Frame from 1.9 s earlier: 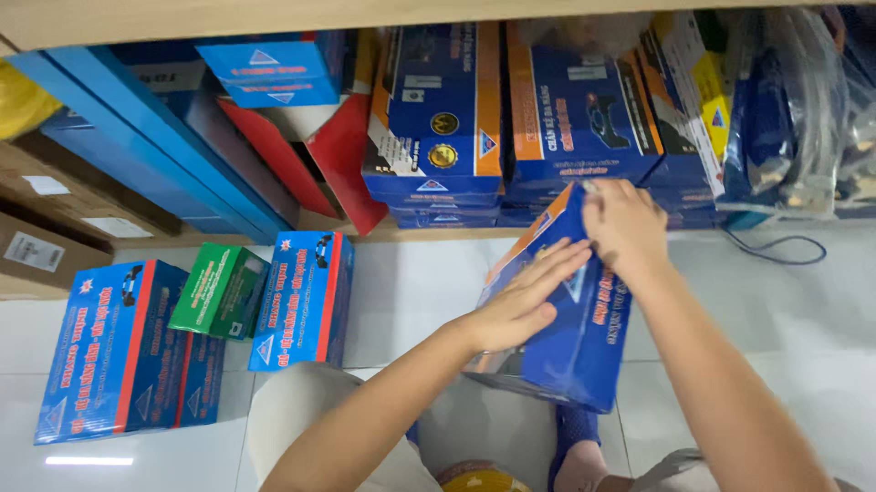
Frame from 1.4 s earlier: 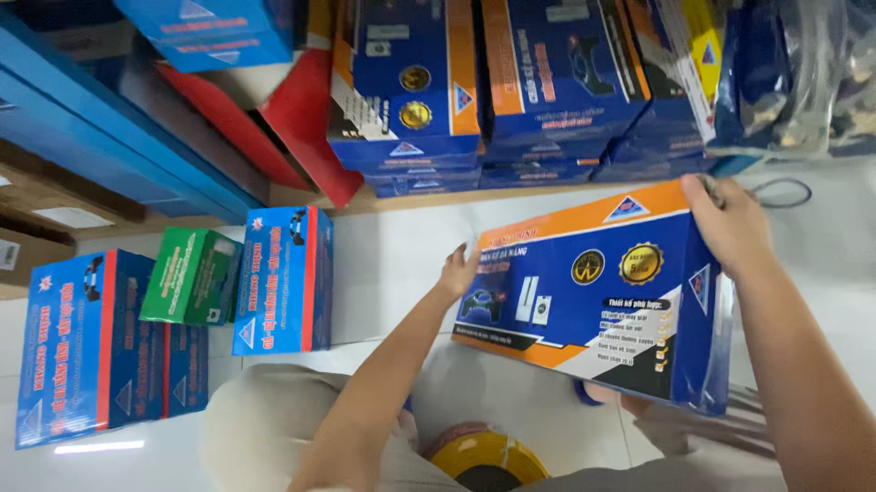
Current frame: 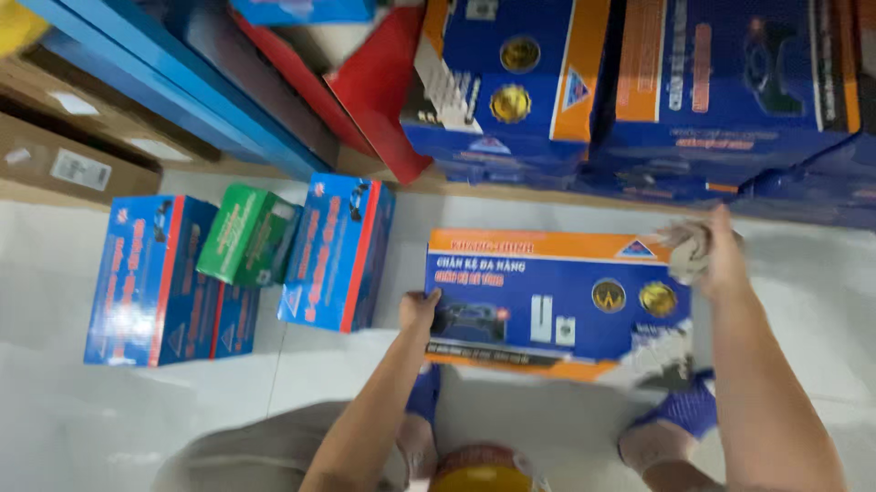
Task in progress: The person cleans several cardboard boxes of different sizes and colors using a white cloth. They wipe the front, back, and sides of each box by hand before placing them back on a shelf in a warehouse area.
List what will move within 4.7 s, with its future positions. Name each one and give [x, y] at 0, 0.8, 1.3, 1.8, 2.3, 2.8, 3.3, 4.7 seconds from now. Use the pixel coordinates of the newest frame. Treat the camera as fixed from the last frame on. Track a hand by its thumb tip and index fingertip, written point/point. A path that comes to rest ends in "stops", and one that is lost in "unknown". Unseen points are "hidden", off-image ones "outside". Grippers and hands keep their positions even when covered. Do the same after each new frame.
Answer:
blue and orange cardboard box: [558, 306] [562, 302] [555, 296] [557, 285] [558, 280] [552, 293] [556, 291] [561, 288]
off-white cleaning cloth: [688, 250] [516, 276] [649, 289] [571, 298] [472, 298] [629, 253] [452, 274] [686, 304]
left hand: [440, 290]/[429, 297] [456, 278]/[427, 269] [449, 266]/[422, 260] [462, 267]/[459, 247] [452, 258]/[449, 238] [437, 252]/[436, 235] [412, 255]/[419, 242] [433, 254]/[442, 252]
right hand: [718, 209]/[675, 221] [470, 306]/[486, 271] [586, 280]/[639, 264] [538, 314]/[557, 288] [451, 334]/[451, 302] [587, 252]/[607, 235] [432, 308]/[428, 275] [633, 300]/[669, 282]

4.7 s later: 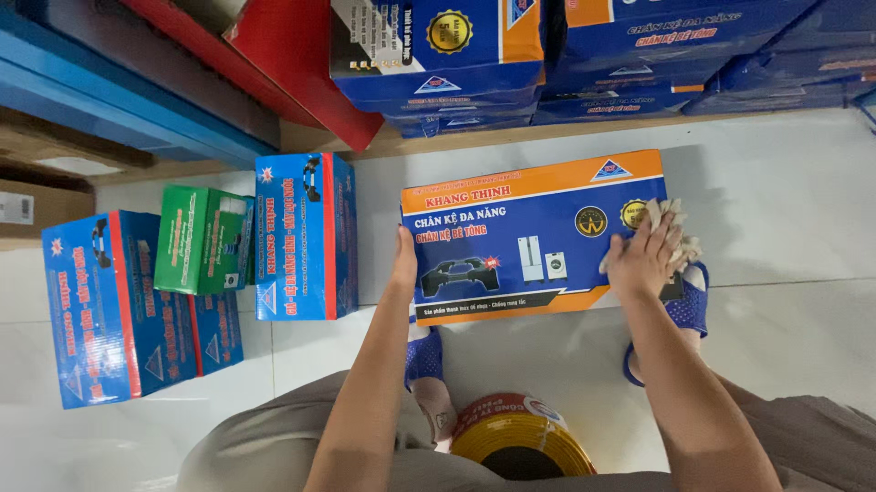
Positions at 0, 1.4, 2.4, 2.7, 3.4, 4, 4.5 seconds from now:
blue and orange cardboard box: [539, 238] [556, 234] [566, 228] [569, 257] [575, 264] [576, 270] [572, 252]
off-white cleaning cloth: [668, 232] hidden [758, 177] [775, 216] [420, 259] [651, 229] [560, 228]
left hand: [400, 225]/[410, 222] [439, 197]/[425, 186] [423, 299]/[378, 224] [425, 327]/[376, 238] [318, 244]/[377, 217] [420, 241]/[435, 228] [369, 222]/[409, 209]
right hand: [614, 238]/[648, 213] [688, 199]/[686, 212] [779, 188]/[748, 191] [734, 224]/[736, 205] [418, 304]/[415, 279] [607, 252]/[637, 204] [543, 266]/[541, 211]

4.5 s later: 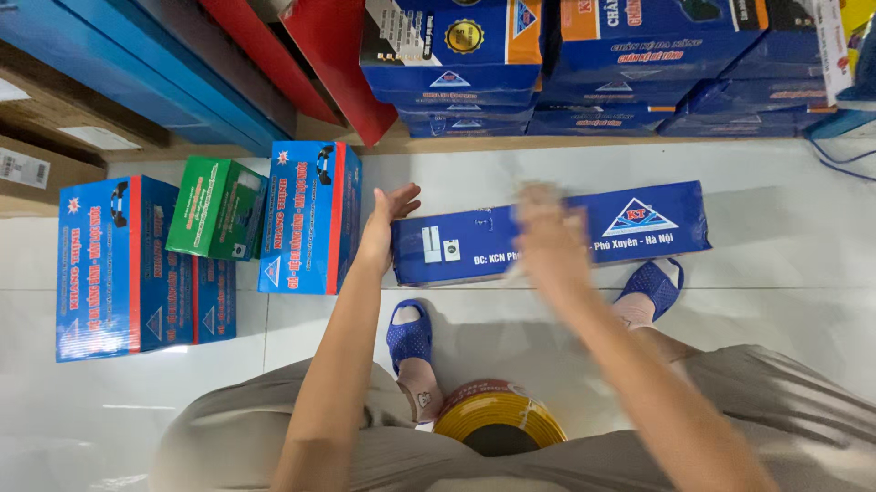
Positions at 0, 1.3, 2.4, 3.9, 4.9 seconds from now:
blue and orange cardboard box: [550, 235] [536, 243] [544, 262] [527, 208] [529, 212]
off-white cleaning cloth: [541, 208] [646, 188] [657, 252] [661, 171] [422, 213]
left hand: [378, 193]/[412, 189] [432, 207]/[449, 206] [427, 221]/[443, 225] [403, 241]/[371, 186] [345, 183]/[382, 176]
right hand: [525, 241]/[526, 192] [621, 203]/[634, 193] [660, 217]/[654, 235] [679, 162]/[652, 169] [396, 228]/[388, 191]

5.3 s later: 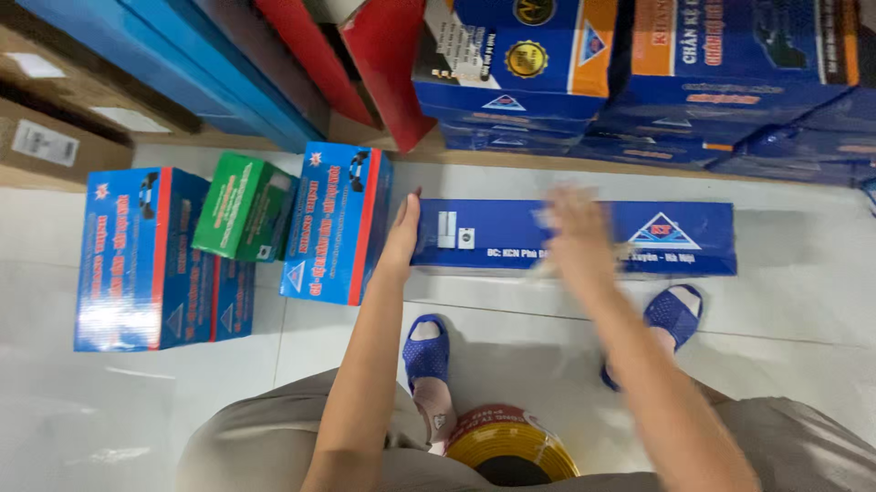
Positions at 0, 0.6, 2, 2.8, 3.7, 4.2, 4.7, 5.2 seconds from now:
blue and orange cardboard box: [572, 238] [581, 234] [571, 232] [842, 337] [864, 350] outside stops
off-white cleaning cloth: [572, 219] [483, 218] [731, 246] outside outside [851, 345] [666, 192] [687, 143]
left hand: [407, 194]/[422, 189] [384, 197]/[421, 188] [411, 200]/[431, 198] [625, 191]/[665, 219] [773, 217]/[739, 208] [645, 152]/[629, 111] [517, 136]/[479, 102] [519, 149]/[486, 97]
right hand: [554, 245]/[550, 205] [443, 250]/[448, 208] [745, 190]/[686, 190] outside/[857, 287] outside [807, 328]/[845, 313] [667, 195]/[667, 173] [697, 138]/[705, 118]

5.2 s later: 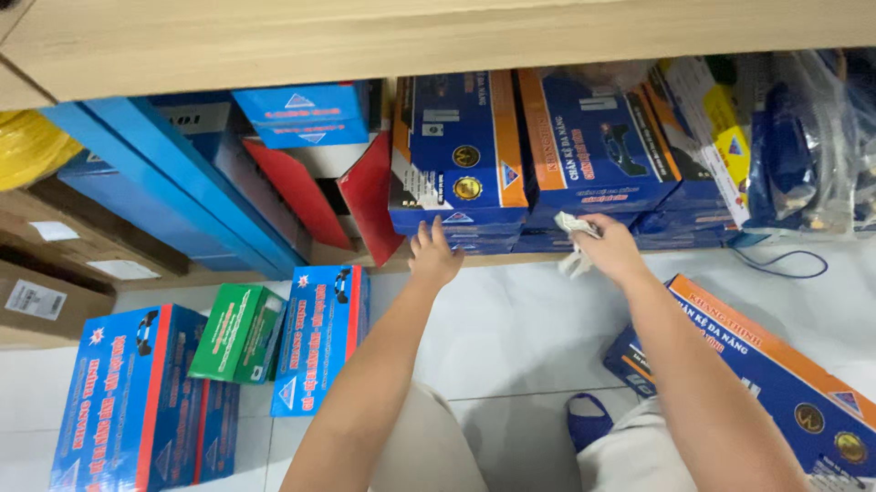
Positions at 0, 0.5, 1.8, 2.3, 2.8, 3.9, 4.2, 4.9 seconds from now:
off-white cleaning cloth: [575, 241] [576, 215] [634, 225] [582, 250] [555, 227] [545, 76] [510, 83] [513, 94]
crumpled clear plastic bag: [595, 77] [595, 77] [613, 126] [501, 223] [425, 194] outside outside outside
left hand: [463, 251]/[436, 216] [523, 196]/[514, 169] [618, 231]/[604, 216] [533, 269]/[508, 194] [371, 188]/[340, 160] outside outside outside
right hand: [579, 237]/[583, 224] [587, 200]/[585, 181] [678, 183]/[671, 185] [562, 220]/[551, 210] [552, 208]/[564, 154] [562, 48]/outside outside [531, 43]/outside

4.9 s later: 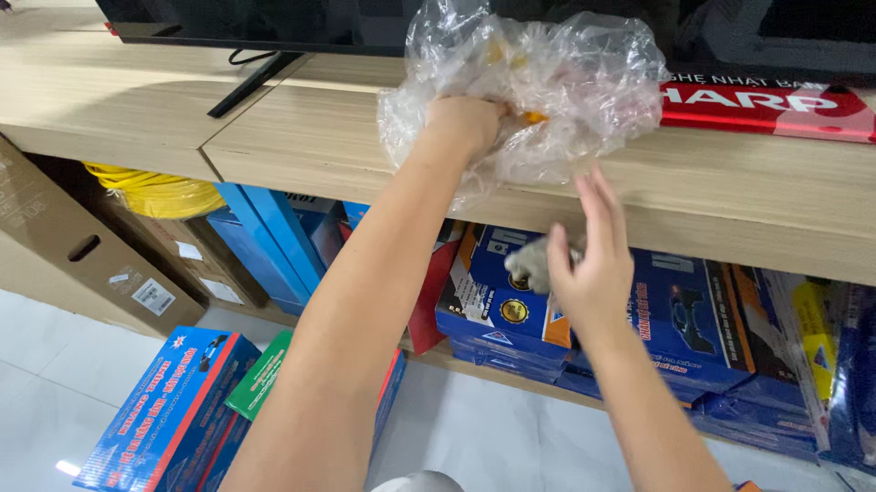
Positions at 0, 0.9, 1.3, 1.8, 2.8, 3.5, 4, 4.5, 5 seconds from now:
off-white cleaning cloth: [534, 264] [573, 347] [591, 357] [661, 179] [672, 120] [629, 251] [522, 388] [519, 366] [513, 404]
crumpled clear plastic bag: [520, 96] [514, 100] [506, 89] [533, 87] [481, 75] [502, 169] [502, 169] [502, 169] hidden
blue and orange cardboard box: [504, 290] [504, 290] [504, 290] [504, 290] [504, 290] [504, 290] [511, 273] stops
left hand: [495, 122]/[507, 114] [545, 137]/[523, 127] [544, 172]/[541, 143] [564, 162]/[561, 126] [561, 90]/[555, 82] [533, 346]/[552, 286] [456, 304]/[436, 314] [466, 298]/[441, 308] [457, 333]/[429, 340]
right hand: [560, 226]/[580, 175] [601, 327]/[593, 327] [618, 336]/[611, 333] [740, 128]/[742, 116] [719, 81]/[703, 80] [684, 209]/[693, 209] [547, 338]/[544, 347] [545, 326]/[553, 337] [539, 363]/[537, 361]

